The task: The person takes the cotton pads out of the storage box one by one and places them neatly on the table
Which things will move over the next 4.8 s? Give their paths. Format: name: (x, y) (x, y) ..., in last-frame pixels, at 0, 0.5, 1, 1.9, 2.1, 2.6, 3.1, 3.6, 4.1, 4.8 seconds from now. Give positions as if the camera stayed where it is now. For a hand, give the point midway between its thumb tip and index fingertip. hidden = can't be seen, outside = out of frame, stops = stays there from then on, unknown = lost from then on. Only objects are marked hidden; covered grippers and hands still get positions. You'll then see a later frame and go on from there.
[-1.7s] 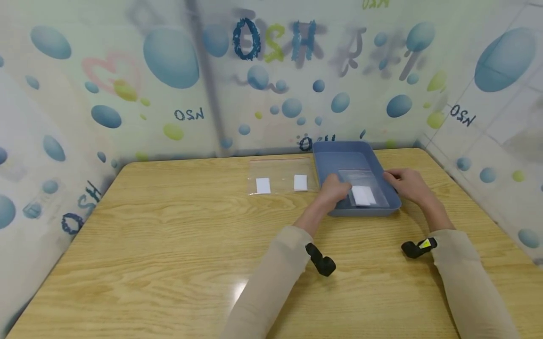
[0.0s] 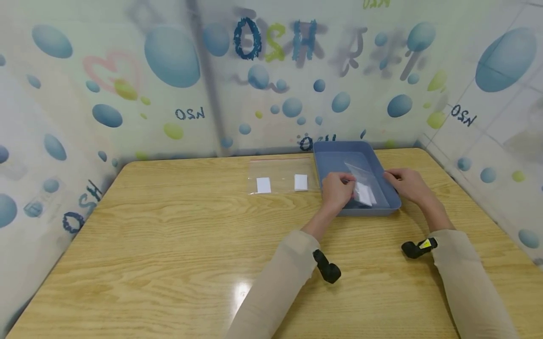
clear zip bag with white cotton pad: (362, 190) (363, 190) (361, 189) (344, 181) (338, 178) (323, 176) (311, 172) (295, 167) (278, 165) (257, 161)
left hand: (351, 181) (352, 181) (348, 178) (329, 168) (323, 166) (307, 165) (294, 162) (280, 157) (262, 155) (240, 153)

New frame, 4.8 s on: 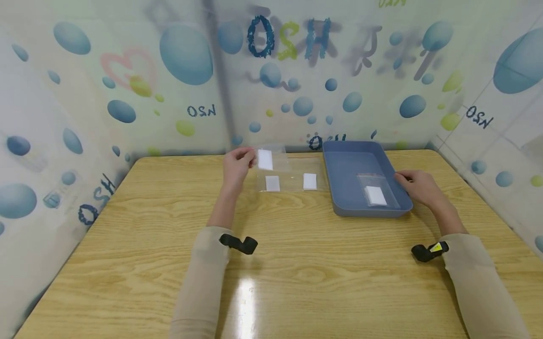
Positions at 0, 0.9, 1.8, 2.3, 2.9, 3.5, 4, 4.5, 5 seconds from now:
clear zip bag with white cotton pad: (267, 159) (248, 167) (237, 175) (233, 179) (236, 181) stops
left hand: (250, 151) (232, 158) (222, 167) (216, 176) (218, 179) (218, 169) (229, 161) (243, 158) (259, 156)

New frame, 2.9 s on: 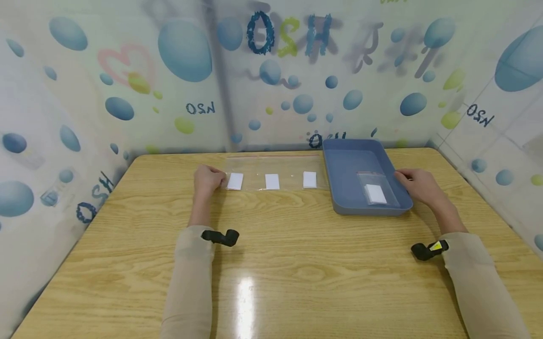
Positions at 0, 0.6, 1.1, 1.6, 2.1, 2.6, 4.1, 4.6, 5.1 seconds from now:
left hand: (217, 177) (217, 167) (228, 159) (243, 156) (258, 154) (277, 156) (325, 170) (343, 174) (355, 178)

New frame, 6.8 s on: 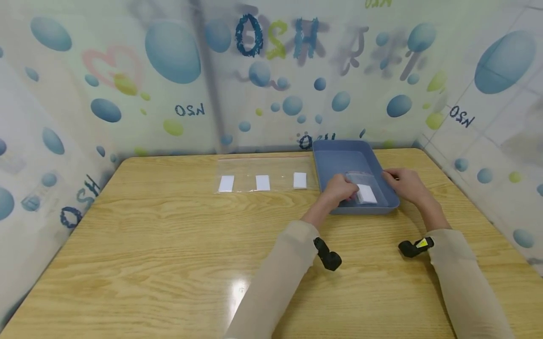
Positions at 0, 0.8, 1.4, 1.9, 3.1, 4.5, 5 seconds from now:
clear zip bag with white cotton pad: (366, 191) (367, 191) (369, 191) (366, 189) (358, 181) (310, 172) (294, 169)
left hand: (353, 191) (352, 190) (355, 187) (355, 183) (344, 176) (295, 169) (278, 165)

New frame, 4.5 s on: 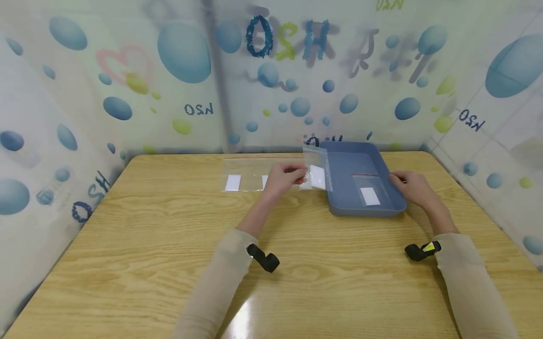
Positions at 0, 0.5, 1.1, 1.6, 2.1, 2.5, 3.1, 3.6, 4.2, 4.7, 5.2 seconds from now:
clear zip bag with white cotton pad: (316, 173) (301, 169) (284, 166) (271, 161) (253, 159) (240, 159) (224, 162) (216, 168) (211, 175) stops
left hand: (302, 169) (285, 165) (269, 161) (255, 157) (238, 154) (225, 155) (207, 157) (199, 160) (193, 166) (190, 173) (189, 173)

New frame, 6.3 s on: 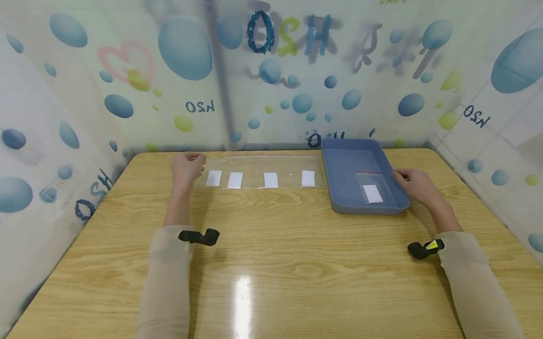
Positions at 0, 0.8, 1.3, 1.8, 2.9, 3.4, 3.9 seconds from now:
left hand: (199, 156) (227, 152) (244, 154) (261, 156) (298, 160) (316, 161) (331, 166)

